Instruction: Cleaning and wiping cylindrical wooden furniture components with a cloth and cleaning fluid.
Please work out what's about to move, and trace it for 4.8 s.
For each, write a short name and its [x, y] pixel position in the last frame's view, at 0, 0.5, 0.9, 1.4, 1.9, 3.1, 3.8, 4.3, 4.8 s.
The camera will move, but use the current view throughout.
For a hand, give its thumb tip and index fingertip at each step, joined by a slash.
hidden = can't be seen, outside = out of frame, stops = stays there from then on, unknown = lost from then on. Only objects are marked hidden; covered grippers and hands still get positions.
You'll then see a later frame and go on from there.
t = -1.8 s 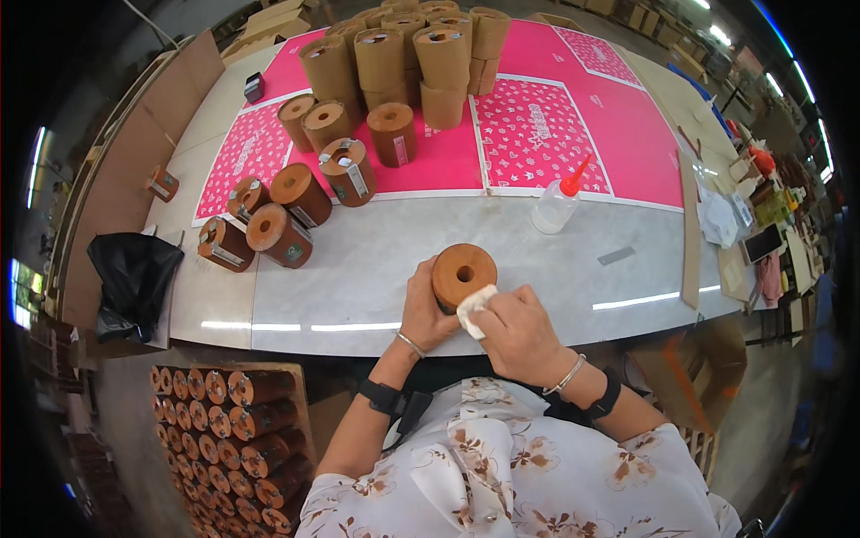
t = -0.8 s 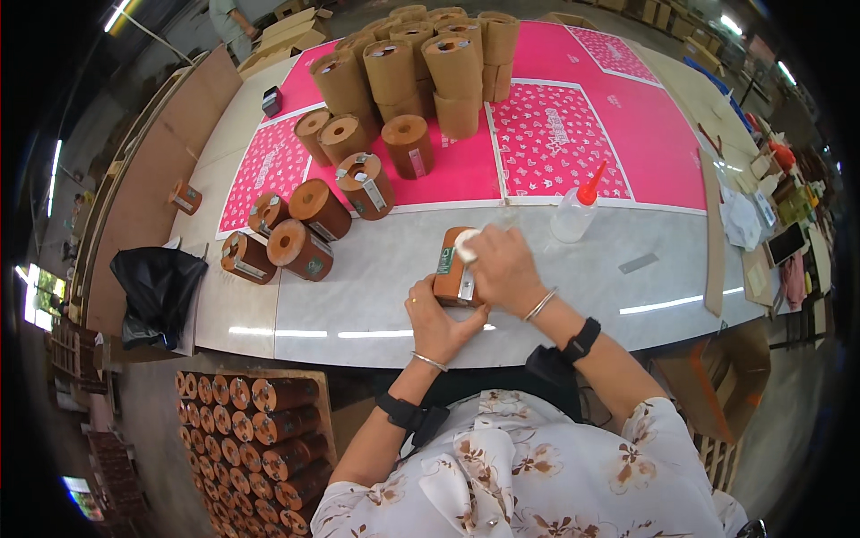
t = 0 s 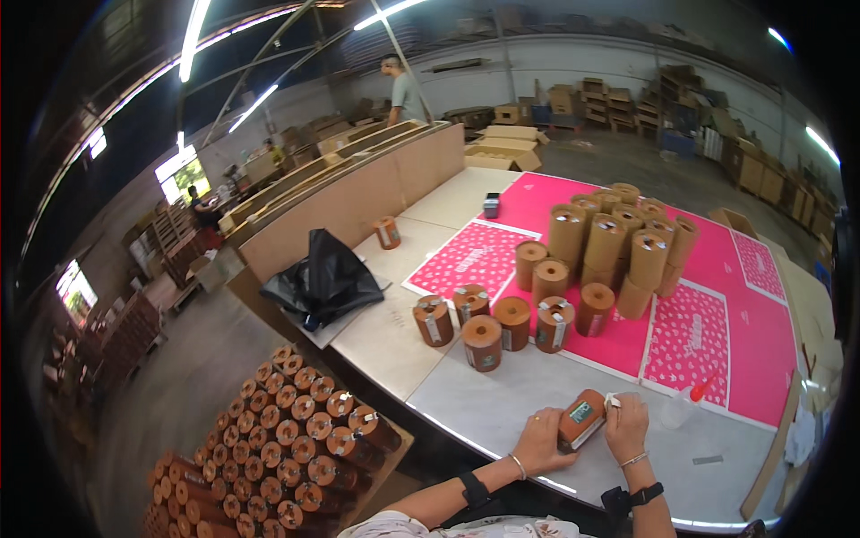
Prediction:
brown wooden cylinder with metal brackets: [582, 420] [582, 424] [584, 422] [585, 440] [583, 433] [586, 424] [593, 438] [582, 432] [598, 433]
small white wiping cloth: [613, 401] [608, 398] [592, 412] [598, 418] [608, 410] [610, 402] [620, 411] [593, 420] [569, 438]
left hand: [573, 448]/[561, 411] [575, 454]/[558, 414] [578, 451]/[561, 410] [578, 463]/[574, 423] [571, 467]/[566, 421] [565, 459]/[570, 412] [575, 472]/[576, 425] [575, 471]/[572, 422] [575, 471]/[568, 424]
right hand: [598, 419]/[602, 413] [606, 406]/[608, 401] [595, 423]/[593, 415] [596, 424]/[601, 418] [599, 426]/[602, 420] [611, 410]/[615, 405] [615, 419]/[619, 416] [587, 432]/[592, 428] [578, 442]/[582, 438]

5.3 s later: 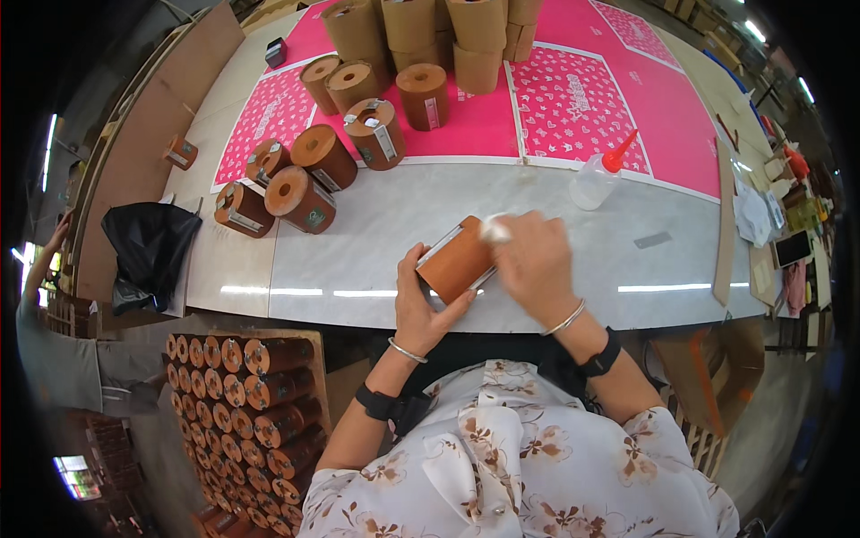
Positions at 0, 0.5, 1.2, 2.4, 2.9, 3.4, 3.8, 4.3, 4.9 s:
small white wiping cloth: [493, 230] [433, 265] [487, 203] [462, 226] [434, 273] [484, 276] [439, 281] [494, 275] [484, 253]
left hand: [467, 295]/[420, 244] [480, 298]/[444, 252] [482, 281]/[430, 220] [485, 289]/[440, 235] [481, 287]/[440, 238] [484, 291]/[440, 232] [477, 289]/[436, 235] [468, 296]/[419, 248] [457, 302]/[423, 263]
right hand: [494, 248]/[490, 235] [441, 266]/[437, 255] [488, 204]/[484, 197] [462, 239]/[462, 230] [446, 288]/[438, 276] [493, 285]/[484, 270] [453, 296]/[437, 284] [503, 278]/[500, 266] [492, 271]/[490, 256]

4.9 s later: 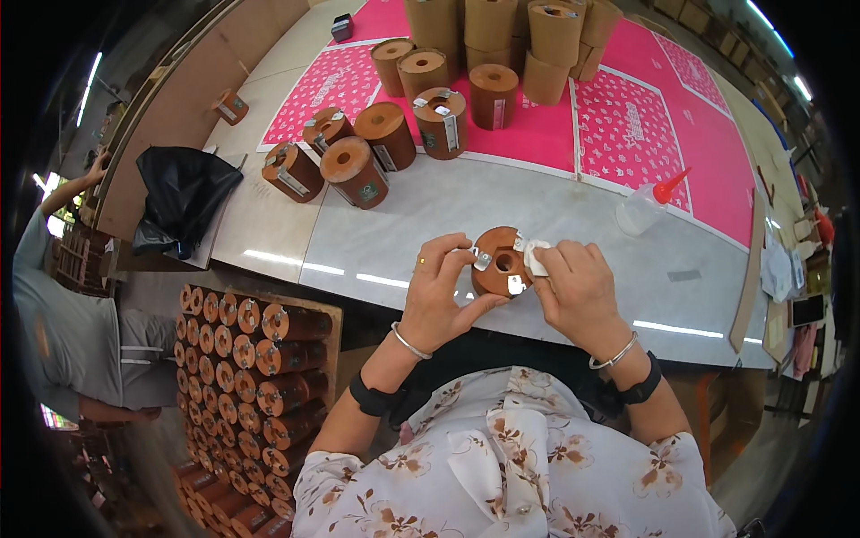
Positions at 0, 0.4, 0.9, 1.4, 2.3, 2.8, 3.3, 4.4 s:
brown wooden cylinder with metal brackets: [503, 262] [501, 266] [487, 271] [491, 265] [486, 263] [506, 258] [496, 266] [502, 267]
small white wiping cloth: [536, 257] [535, 257] [467, 265] [519, 270] [515, 262] [551, 272] [544, 280] [543, 289]
left hand: [500, 300]/[476, 256] [497, 303]/[483, 261] [517, 307]/[490, 244] [519, 298]/[508, 250] [493, 281]/[473, 232] [507, 279]/[479, 228] [516, 315]/[463, 236] [511, 278]/[498, 241]
right hand: [540, 277]/[542, 261] [540, 277]/[540, 257] [486, 271]/[483, 261] [529, 291]/[524, 278] [511, 268]/[513, 259] [542, 273]/[545, 262] [537, 284]/[540, 275] [540, 290]/[540, 281]

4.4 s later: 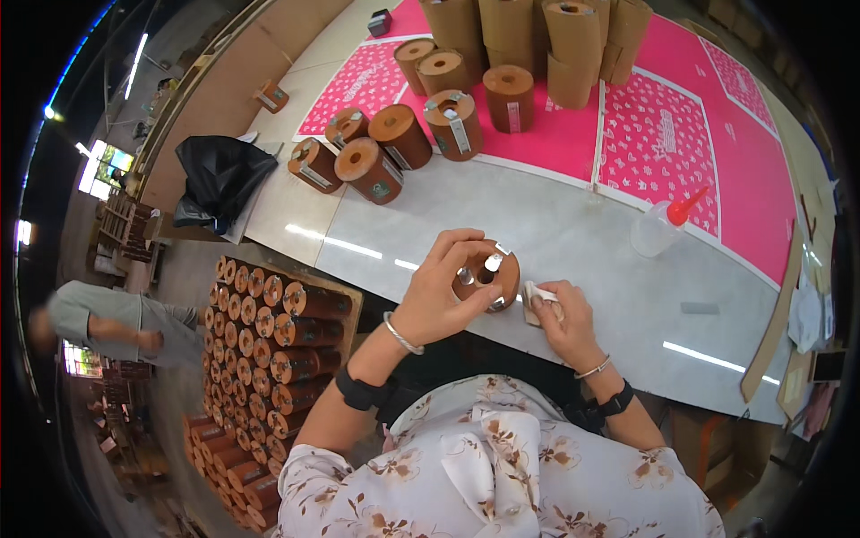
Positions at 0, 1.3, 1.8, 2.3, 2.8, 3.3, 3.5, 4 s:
brown wooden cylinder with metal brackets: [488, 276] [486, 276] [486, 276] [487, 277] [492, 276] [516, 265] [410, 291] [199, 398]
small white wiping cloth: [540, 301] [540, 302] [542, 303] [541, 303] [544, 302] [568, 288] [569, 277] [585, 271]
left hand: [495, 287]/[488, 249] [474, 306]/[486, 249] [459, 290]/[460, 232] [478, 276]/[475, 241] [481, 298]/[460, 244] [518, 309]/[490, 254] [431, 324]/[407, 278] [204, 394]/[190, 407]
right hand: [537, 301]/[539, 292] [537, 302]/[539, 293] [538, 301]/[541, 291] [537, 302]/[541, 293] [541, 303]/[543, 292] [570, 284]/[567, 272] [570, 272]/[569, 262] [579, 273]/[586, 260]

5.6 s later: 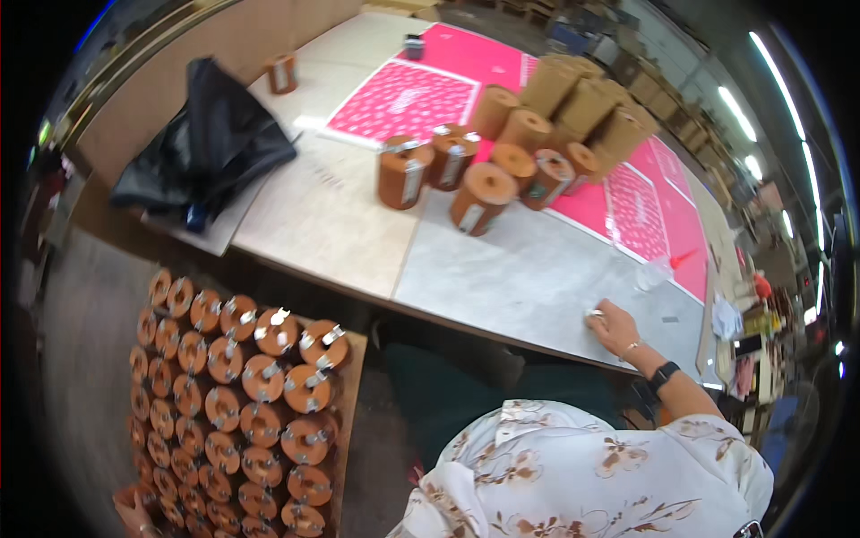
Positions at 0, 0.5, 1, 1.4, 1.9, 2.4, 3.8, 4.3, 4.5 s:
brown wooden cylinder with metal brackets: [134, 502] [162, 521] [162, 521] [162, 521] hidden hidden hidden hidden hidden
small white wiping cloth: [594, 316] [613, 318] [606, 321] [608, 322] [659, 337] [663, 339] [662, 336] [663, 329] [654, 334]
brown wooden cylinder with metal brackets: [546, 179] [546, 179] [552, 176] [571, 207] [613, 261] stops
clear squeeze bottle with red nozzle: [654, 273] [654, 273] [654, 273] [654, 273] [654, 273] [652, 282] [677, 289] [658, 302] [666, 298]
left hand: [132, 489]/[115, 493] [292, 309]/[264, 249] [559, 196]/[546, 148] [573, 223]/[565, 179] [650, 310]/[659, 262] [645, 298]/[637, 264] [633, 282]/[654, 266] [626, 320]/[626, 284] [596, 313]/[603, 268]
right hand: [590, 318]/[598, 314] [615, 316]/[617, 308] [598, 339]/[612, 312] [607, 333]/[613, 314] [663, 332]/[655, 328] [669, 334]/[662, 326] [670, 329]/[662, 320] [669, 325]/[661, 316] [657, 332]/[653, 325]

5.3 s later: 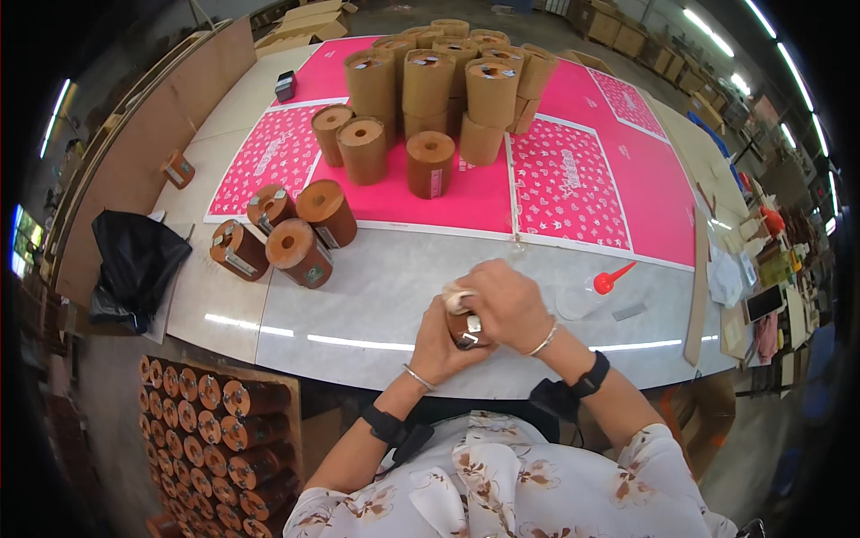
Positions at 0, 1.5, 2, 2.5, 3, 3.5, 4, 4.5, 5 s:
small white wiping cloth: [457, 299] [492, 300] [510, 323] [476, 322] [537, 296] [424, 328] [429, 322] [469, 292] [462, 286]
brown wooden cylinder with metal brackets: [468, 323] [473, 317] [472, 317] [468, 313] [466, 314] [447, 305] [453, 311] [454, 328] [448, 325]
left hand: [489, 345]/[461, 295] [488, 346]/[465, 296] [489, 346]/[462, 296] [485, 346]/[459, 295] [473, 347]/[444, 297] [453, 345]/[408, 298] [454, 352]/[423, 307] [462, 363]/[420, 311] [451, 355]/[419, 306]
right hand: [468, 307]/[460, 289] [496, 301]/[495, 291] [519, 327]/[516, 315] [490, 335]/[486, 316] [546, 295]/[542, 279] [435, 341]/[428, 324] [440, 330]/[436, 318] [466, 303]/[467, 288] [452, 302]/[458, 290]

